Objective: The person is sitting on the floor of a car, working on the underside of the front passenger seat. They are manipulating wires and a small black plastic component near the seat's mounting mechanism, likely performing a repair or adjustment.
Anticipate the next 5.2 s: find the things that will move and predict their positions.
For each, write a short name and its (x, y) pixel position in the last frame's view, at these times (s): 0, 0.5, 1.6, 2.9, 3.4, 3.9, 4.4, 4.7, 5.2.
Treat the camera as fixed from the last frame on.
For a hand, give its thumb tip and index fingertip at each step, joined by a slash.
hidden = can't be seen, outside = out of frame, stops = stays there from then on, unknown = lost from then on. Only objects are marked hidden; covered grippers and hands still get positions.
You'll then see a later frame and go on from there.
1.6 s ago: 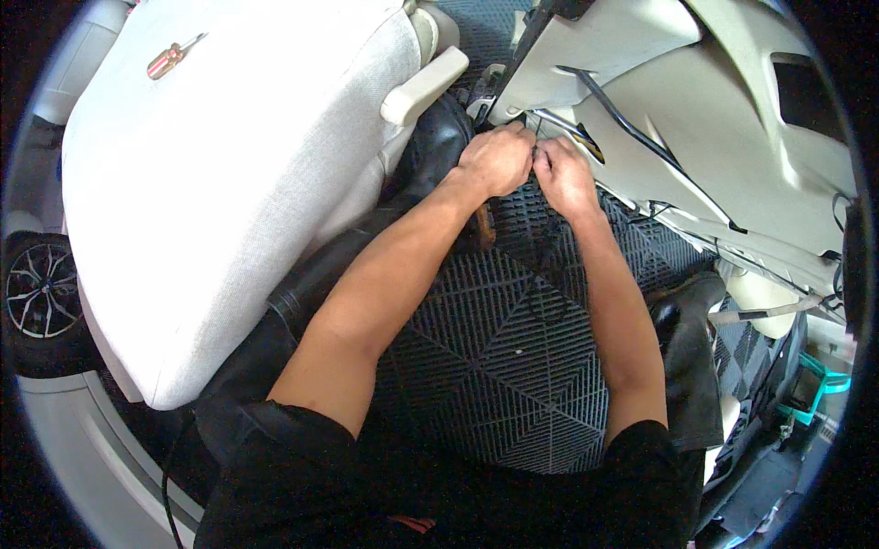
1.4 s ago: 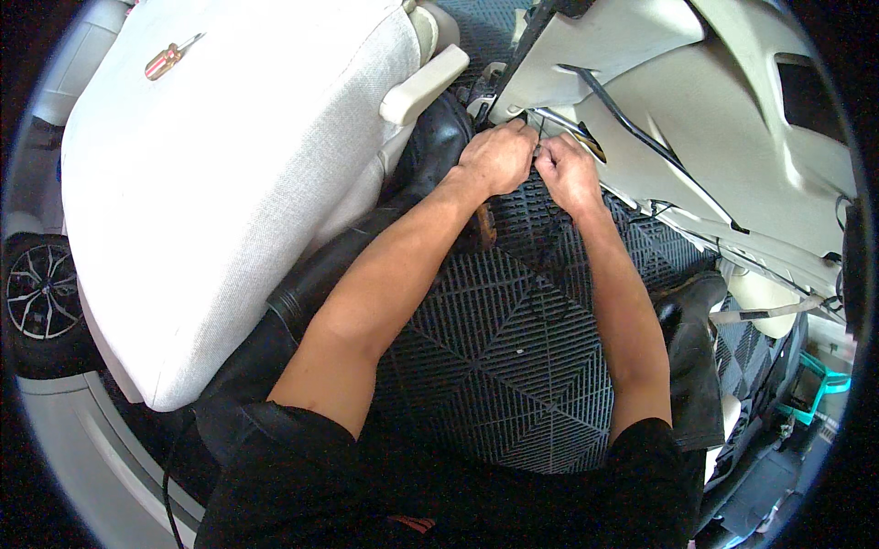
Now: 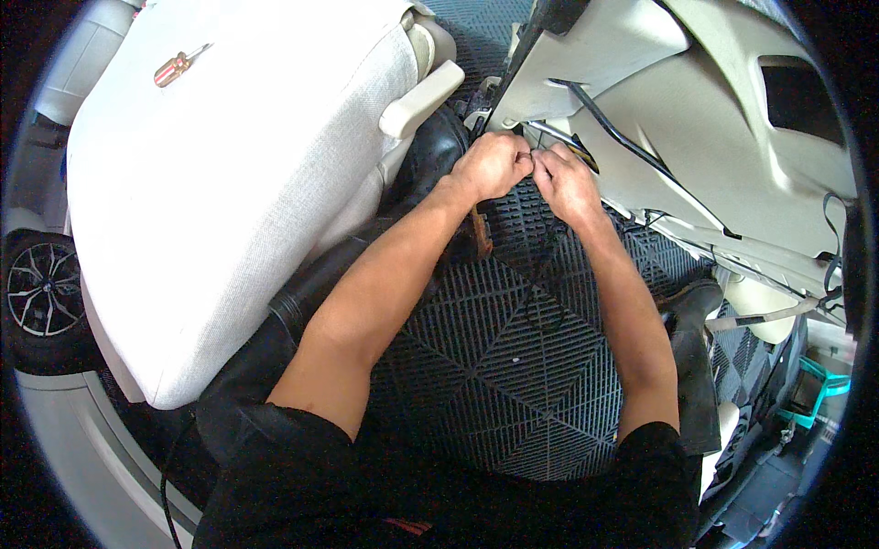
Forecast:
right hand: (538, 164)/(539, 159) (539, 159)/(538, 152) (540, 163)/(542, 161) (534, 169)/(538, 165) (532, 168)/(527, 170) (526, 167)/(520, 165) (533, 172)/(543, 156) (523, 177)/(528, 172) (521, 175)/(524, 173)

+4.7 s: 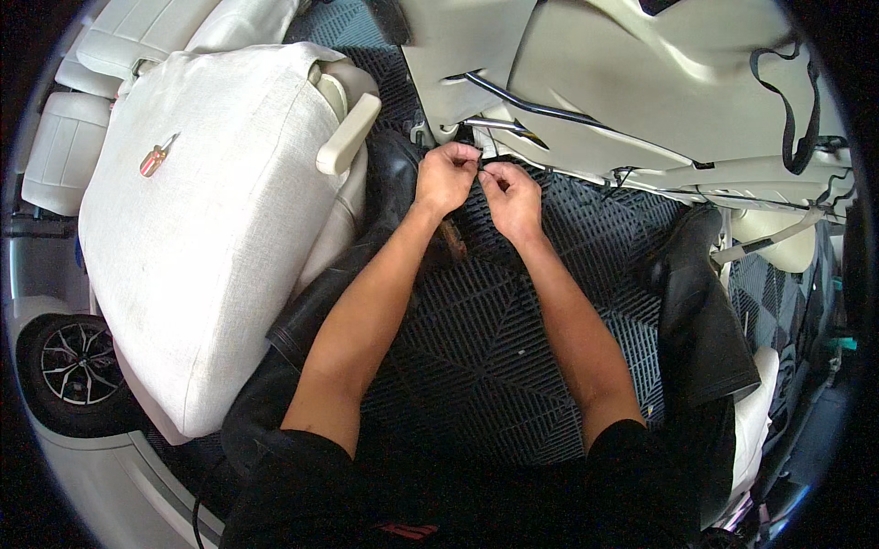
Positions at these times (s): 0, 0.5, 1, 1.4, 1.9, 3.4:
left hand: (473, 163)/(474, 155) (475, 162)/(475, 150) (468, 163)/(468, 138) (470, 159)/(471, 146) (479, 160)/(474, 151) unknown
right hand: (485, 174)/(489, 169) (484, 173)/(486, 170) (488, 159)/(480, 146) (487, 155)/(484, 147) (486, 161)/(483, 154) (561, 488)/(573, 494)

